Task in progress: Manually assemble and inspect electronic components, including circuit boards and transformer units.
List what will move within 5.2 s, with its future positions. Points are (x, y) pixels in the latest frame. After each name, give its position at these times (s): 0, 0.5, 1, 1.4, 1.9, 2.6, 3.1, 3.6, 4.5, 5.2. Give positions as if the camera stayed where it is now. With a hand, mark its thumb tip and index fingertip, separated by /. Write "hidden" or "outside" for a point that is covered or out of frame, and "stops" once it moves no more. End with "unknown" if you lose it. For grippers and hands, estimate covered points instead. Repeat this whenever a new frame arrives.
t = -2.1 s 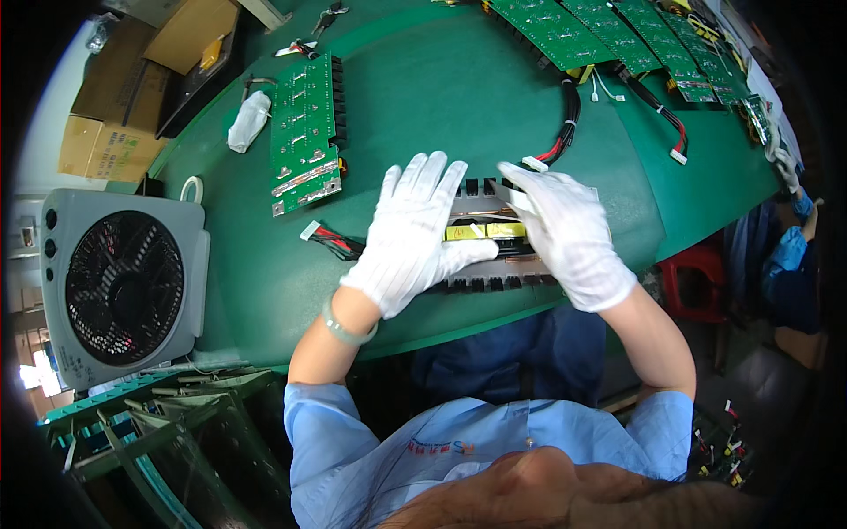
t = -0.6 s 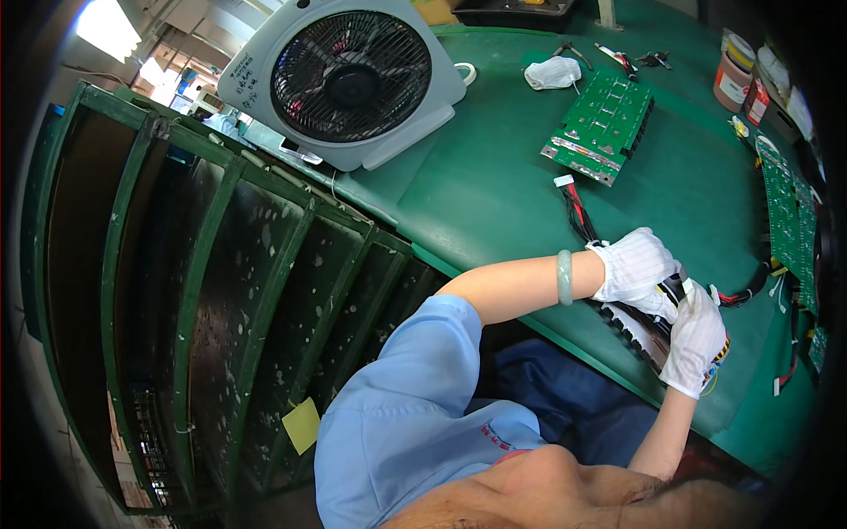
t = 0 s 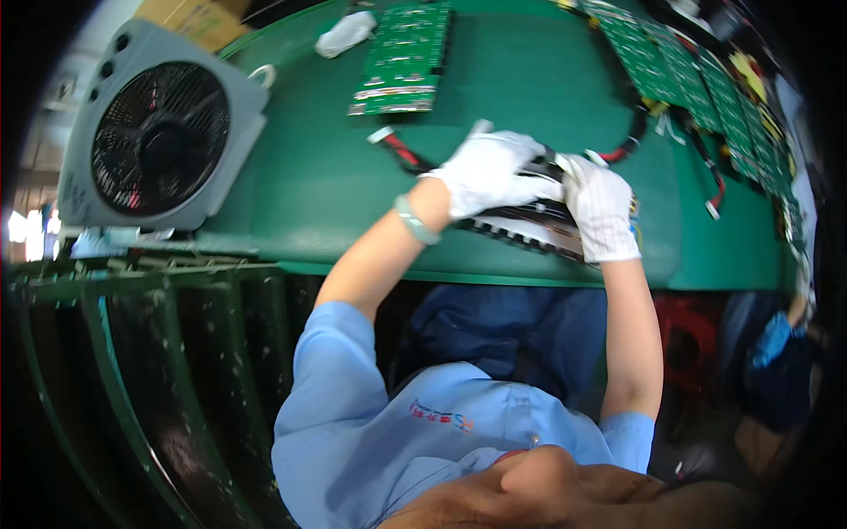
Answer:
small blade with white taped handle: hidden (581, 223) (575, 252) (573, 260) (574, 267) (577, 267) (573, 273) (573, 233) (529, 259) (509, 256)
left hand: (552, 192)/(539, 153) (434, 232)/(434, 239) (473, 280)/(476, 254) (498, 291)/(501, 248) (499, 304)/(498, 251) (531, 331)/(539, 278) (471, 246)/(497, 196) (461, 213)/(497, 187) stops
right hand: (571, 171)/(565, 162) (590, 238)/(594, 192) (599, 249)/(594, 206) (599, 250)/(596, 212) (597, 253)/(597, 217) (600, 253)/(599, 219) (600, 259)/(596, 223) (589, 221)/(587, 187) (527, 275)/(541, 271) (512, 272)/(523, 265)

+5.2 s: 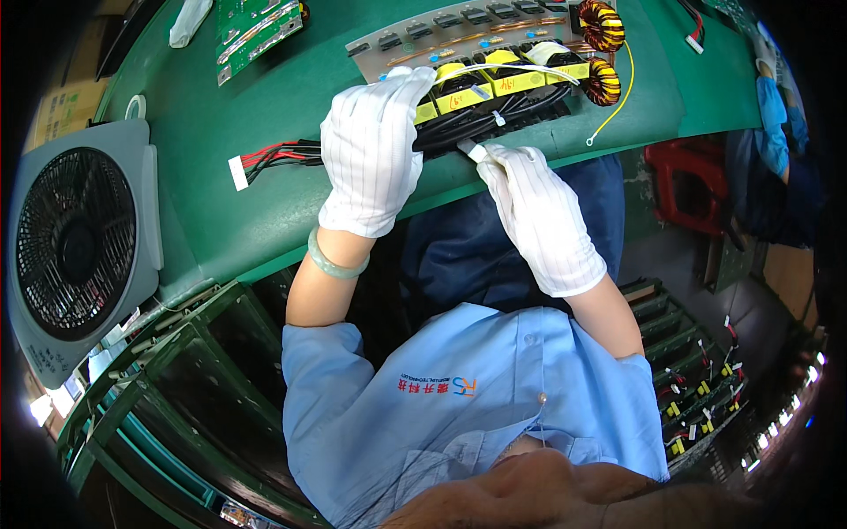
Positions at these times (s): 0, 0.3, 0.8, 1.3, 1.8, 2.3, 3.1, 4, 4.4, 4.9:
circuit board with yellow transformers and cable: (487, 77) (487, 76) (488, 74) (492, 78) (486, 69) (473, 59) (505, 55) (521, 54) (517, 52) (496, 34)
small blade with white taped handle: (475, 152) (475, 153) (488, 180) (513, 207) (526, 133) (561, 154) (610, 190) (609, 206) (615, 215) (596, 216)
left hand: (397, 128)/(428, 78) (394, 127)/(429, 76) (393, 126)/(428, 76) (389, 140)/(426, 87) (390, 128)/(421, 72) (418, 117)/(376, 20) (483, 120)/(443, 42) (531, 93)/(509, 22) (447, 95)/(435, 26) (400, 52)/(434, 1)
right hand: (488, 171)/(497, 157) (488, 172)/(497, 159) (491, 203)/(498, 160) (522, 210)/(521, 185) (555, 142)/(561, 134) (582, 147)/(582, 118) (596, 178)/(596, 150) (599, 199)/(603, 170) (596, 198)/(603, 183) (575, 205)/(581, 188)

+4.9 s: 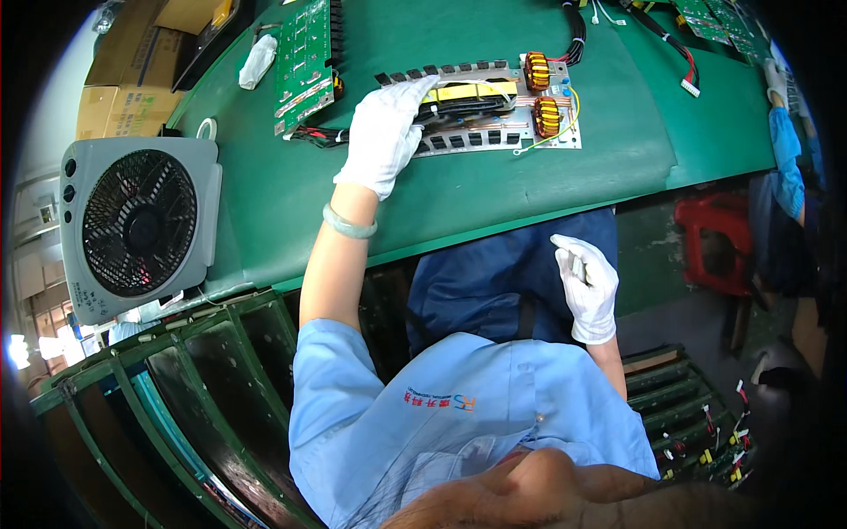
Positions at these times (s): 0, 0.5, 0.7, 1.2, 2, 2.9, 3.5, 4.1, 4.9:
circuit board with yellow transformers and cable: (483, 106) (470, 99) (473, 102) (473, 102) (450, 105) (487, 141) (607, 193) (723, 171) (748, 162)
small blade with white taped handle: (578, 268) (583, 278) (574, 273) (566, 263) (551, 245) (542, 275) (657, 271) (778, 255) hidden
left hand: (414, 121)/(436, 78) (391, 123)/(412, 74) (400, 133)/(408, 87) (569, 327)/(589, 298) (325, 157)/(325, 130) (410, 270)/(395, 245) (589, 372)/(599, 328) (560, 281)/(570, 250) (500, 209)/(504, 183)
right hand: (560, 259)/(563, 242) (570, 270)/(573, 253) (565, 268)/(565, 251) (649, 278)/(654, 264) (542, 237)/(527, 205) (530, 268)/(521, 249) (624, 272)/(614, 276) (770, 234)/(762, 231) (786, 246)/(780, 241)

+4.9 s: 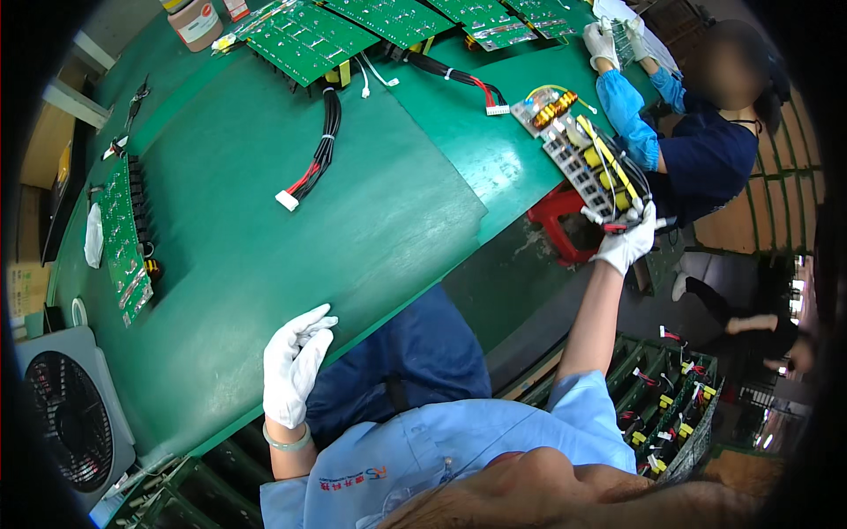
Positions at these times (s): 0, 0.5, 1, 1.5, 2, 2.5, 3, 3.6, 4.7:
circuit board with yellow transformers and cable: (582, 152) (585, 138) (580, 131) stops
circuit board with yellow transformers and cable: (302, 40) (302, 40) (300, 54) (283, 274) (282, 302) (284, 308) (291, 302) stops
small blade with white taped handle: hidden hidden (553, 284) (505, 259) (484, 243) (465, 242) (452, 265) (404, 261) (351, 195)
left hand: (328, 335)/(324, 308) (316, 287)/(300, 260) (320, 207)/(300, 214) (216, 393)/(202, 385) (222, 378)/(194, 368) (260, 376)/(230, 360) (216, 356)/(215, 341) (216, 359)/(215, 339) (246, 363)/(235, 344)
right hand: (654, 205)/(645, 204) (643, 228)/(629, 219) (536, 275)/(530, 265) (474, 260)/(463, 249) (453, 247)/(444, 230) (436, 247)/(430, 233) (419, 259)/(414, 246) (414, 275)/(420, 255) (371, 197)/(356, 179)

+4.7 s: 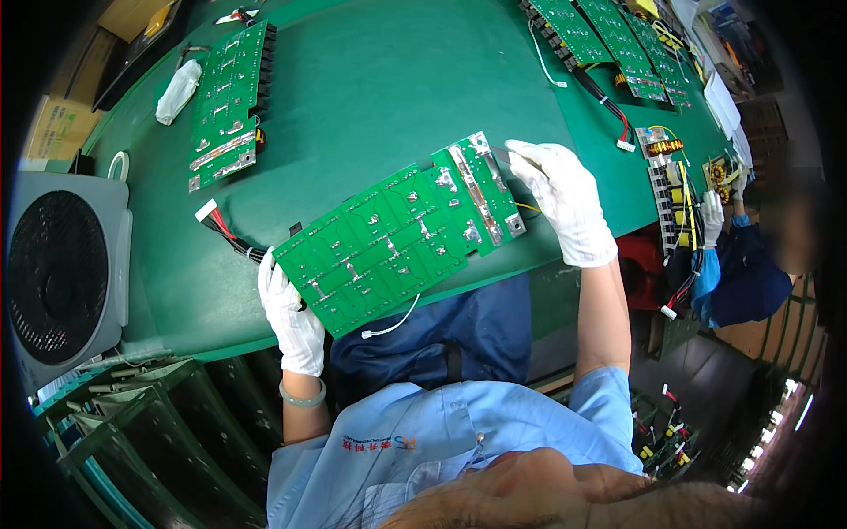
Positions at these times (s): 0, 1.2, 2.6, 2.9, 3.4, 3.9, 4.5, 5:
circuit board with yellow transformers and cable: (400, 235) (398, 231) (395, 229) (393, 229) (394, 230) (399, 229) (397, 228) (368, 200)
small blade with white taped handle: (508, 159) hidden (576, 209) (575, 208) (572, 210) (576, 214) (552, 241) (526, 232)
left hand: (313, 280)/(309, 256) (323, 272)/(309, 245) (331, 273)/(311, 247) (329, 271)/(313, 246) (324, 271)/(310, 244) (327, 271)/(307, 241) (317, 269)/(300, 243) (283, 261)/(277, 246)
right hand: (525, 169)/(520, 148) (562, 220)/(551, 203) (588, 206)/(561, 195) (588, 210)/(562, 195) (586, 209)/(559, 196) (589, 215)/(560, 197) (527, 254)/(528, 240) (505, 247)/(500, 236)

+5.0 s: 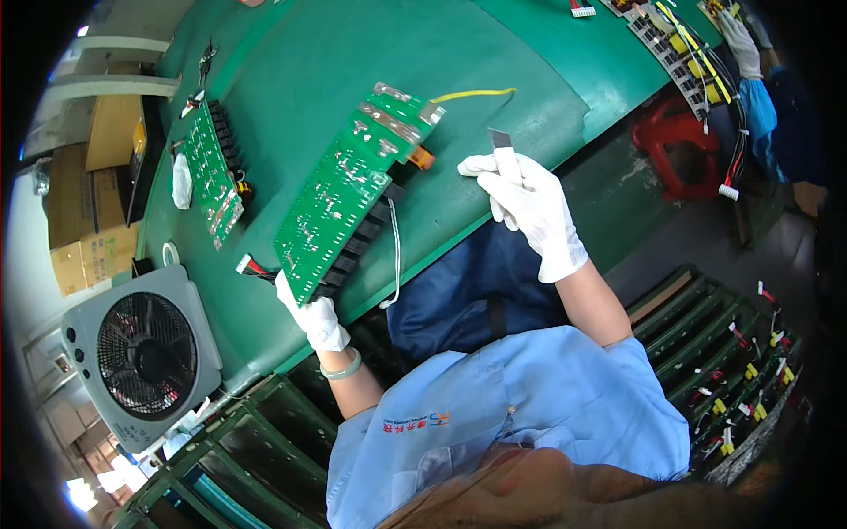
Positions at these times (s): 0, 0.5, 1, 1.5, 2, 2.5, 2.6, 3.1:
circuit board with yellow transformers and cable: (351, 192) (342, 185) (436, 243) (440, 252) stops
small blade with white taped handle: (504, 155) (419, 147) hidden hidden hidden hidden hidden hidden
left hand: (310, 270)/(302, 260) (310, 267)/(299, 261) (343, 272)/(341, 276) (367, 282)/(356, 270) (367, 285)/(354, 269) (367, 279)/(354, 272) (353, 277)/(347, 274) (360, 281)/(341, 265)
right hand: (486, 179)/(479, 171) (402, 152)/(408, 128) (502, 248)/(510, 223) (510, 257)/(515, 227) (514, 250)/(510, 224) (515, 259)/(517, 231) stops

